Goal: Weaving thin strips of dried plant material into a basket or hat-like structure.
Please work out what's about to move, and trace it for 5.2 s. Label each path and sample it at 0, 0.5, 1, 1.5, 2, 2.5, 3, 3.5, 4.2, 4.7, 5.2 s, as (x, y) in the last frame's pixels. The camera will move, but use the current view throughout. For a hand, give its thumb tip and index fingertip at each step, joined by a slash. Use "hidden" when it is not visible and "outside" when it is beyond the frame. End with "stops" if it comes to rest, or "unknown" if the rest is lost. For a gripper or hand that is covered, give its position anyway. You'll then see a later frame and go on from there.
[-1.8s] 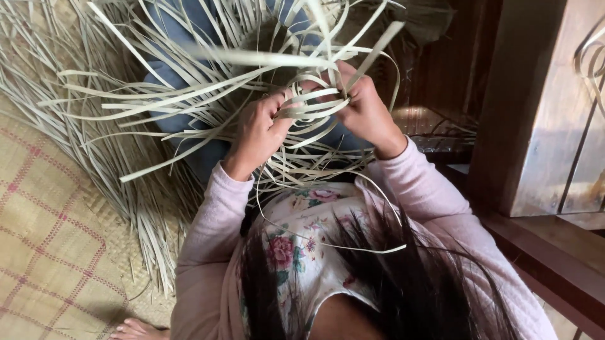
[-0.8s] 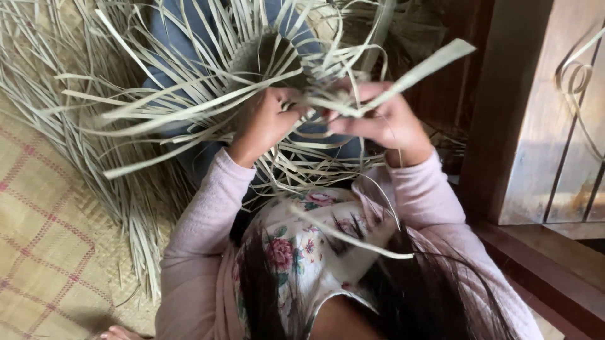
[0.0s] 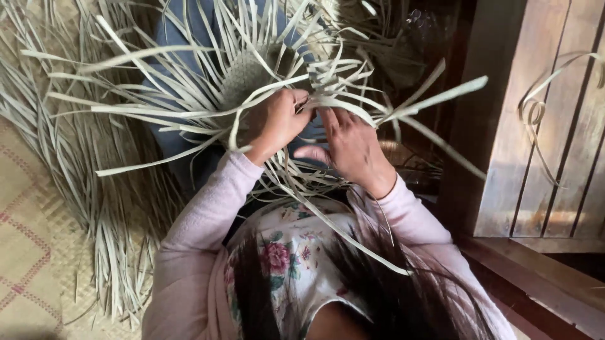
partly woven palm-strip basket: (268, 90) (256, 100) (257, 103) (258, 106) (264, 94) (262, 96) (265, 96) (265, 89) (251, 102) (251, 97) (254, 94)
left hand: (313, 108)/(308, 115) (207, 27)/(212, 35) (264, 135)/(266, 135) (245, 132)/(250, 146) (279, 127)/(265, 120) (296, 129)/(282, 99) (308, 121)/(301, 121) (308, 119)/(308, 115) (238, 41)/(258, 41) (281, 143)/(292, 134) (269, 126)/(269, 121)
right hand: (294, 155)/(322, 104) (310, 164)/(306, 116) (285, 199)/(269, 170) (287, 154)/(286, 154) (302, 168)/(301, 165) (309, 154)/(313, 144) (365, 110)/(353, 103) (322, 121)/(327, 118) (290, 139)/(269, 135) (286, 135)/(290, 134) (379, 96)/(435, 81)

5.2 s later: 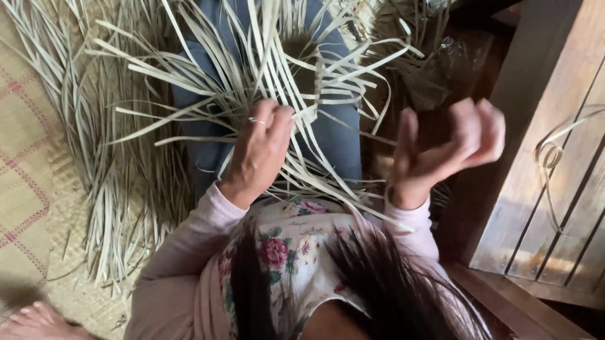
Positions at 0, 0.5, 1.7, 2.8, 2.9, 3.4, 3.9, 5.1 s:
partly woven palm-strip basket: (282, 83) (284, 89) (268, 92) (292, 83) (293, 82) (304, 86) (313, 79) (309, 82)
left hand: (289, 117)/(291, 112) (281, 123)/(266, 111) (291, 120)/(268, 127) (298, 121)/(302, 126) (295, 123)/(298, 122) (303, 122)/(306, 125) (314, 118)/(316, 122) (316, 118)/(315, 124)
right hand: (406, 104)/(461, 99) (301, 123)/(305, 112) outside (295, 105)/(299, 108) (296, 105)/(305, 104) (307, 145)/(308, 142) (319, 132)/(322, 129) (320, 135)/(326, 137)

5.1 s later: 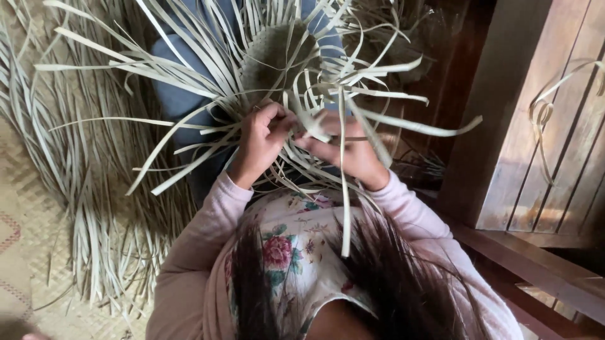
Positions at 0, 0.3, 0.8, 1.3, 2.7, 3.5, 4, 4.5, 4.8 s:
left hand: (295, 116)/(295, 123) (295, 119)/(291, 124) (309, 124)/(302, 132) (294, 116)/(301, 125) (300, 126)/(300, 129) (294, 118)/(296, 122) (304, 120)/(301, 129) (317, 126)/(302, 130) (305, 123)/(306, 124)
right hand: (300, 139)/(308, 140) (307, 135)/(314, 139) (315, 123)/(314, 130) (302, 131)/(308, 124) (312, 141)/(311, 136) (315, 118)/(316, 109) (331, 140)/(341, 136) (327, 124)/(330, 127) (328, 119)/(329, 107)

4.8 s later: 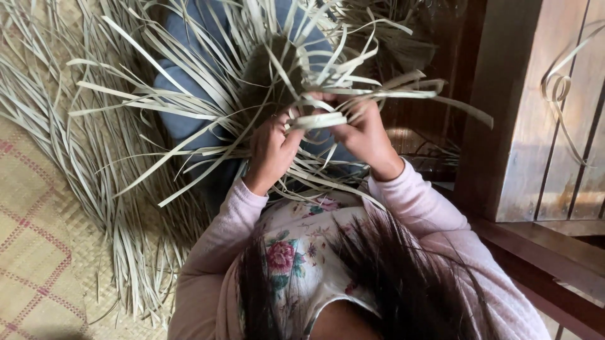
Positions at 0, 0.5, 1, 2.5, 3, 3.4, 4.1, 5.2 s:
partly woven palm-strip basket: (276, 83) (272, 85) (265, 81) (262, 98) (253, 100) (258, 95) (266, 96) (269, 97)
left hand: (302, 126)/(304, 126) (306, 119)/(307, 123) (303, 108)/(302, 114) (227, 158)/(230, 149) (266, 160)/(259, 141) (260, 141)/(260, 147) (271, 140)/(276, 144) (284, 143)/(285, 147)
right hand: (320, 120)/(319, 108) (319, 142)/(325, 137) (478, 44)/(580, 16) (280, 136)/(278, 111) (280, 134)/(274, 112) (282, 146)/(278, 133) (282, 156)/(282, 157) (294, 139)/(285, 139)

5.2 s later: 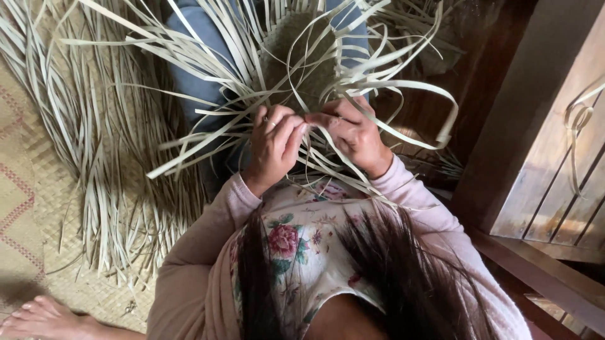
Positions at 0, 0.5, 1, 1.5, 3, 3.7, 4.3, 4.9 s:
left hand: (304, 123)/(303, 129) (302, 120)/(305, 123) (299, 115)/(300, 123) (305, 118)/(307, 124) (318, 121)/(318, 128) (314, 113)/(314, 119) (328, 125)/(320, 122) (316, 123)/(323, 117)
right hand: (319, 122)/(307, 119) (314, 124)/(315, 117) (367, 103)/(363, 98) (324, 133)/(320, 127) (327, 124)/(329, 117) (357, 135)/(363, 120) (336, 107)/(330, 101) (327, 117)/(338, 113)

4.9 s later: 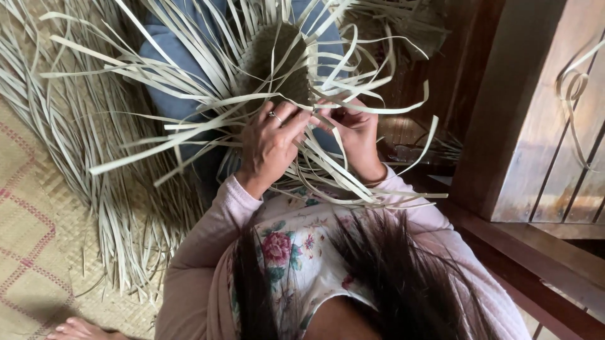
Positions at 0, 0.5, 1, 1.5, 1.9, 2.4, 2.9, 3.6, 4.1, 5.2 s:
partly woven palm-strip basket: (276, 76) (273, 75) (266, 77) (268, 79) (270, 82) (271, 79) (265, 81) (264, 80) stops
left hand: (301, 123)/(306, 117) (300, 111)/(302, 113) (306, 106)/(303, 102) (305, 107)/(304, 95) (309, 109)/(311, 97) (308, 93)/(310, 80) outside (265, 130)/(261, 129) (263, 124)/(262, 129) (284, 126)/(284, 130)
right hand: (309, 117)/(319, 111) (295, 184)/(285, 151) (375, 163)/(375, 175) (288, 142)/(310, 100) (286, 129)/(312, 103) (293, 125)/(313, 105) (287, 133)/(286, 103) (286, 134)/(286, 100) (301, 127)/(297, 107) (284, 123)/(280, 120)

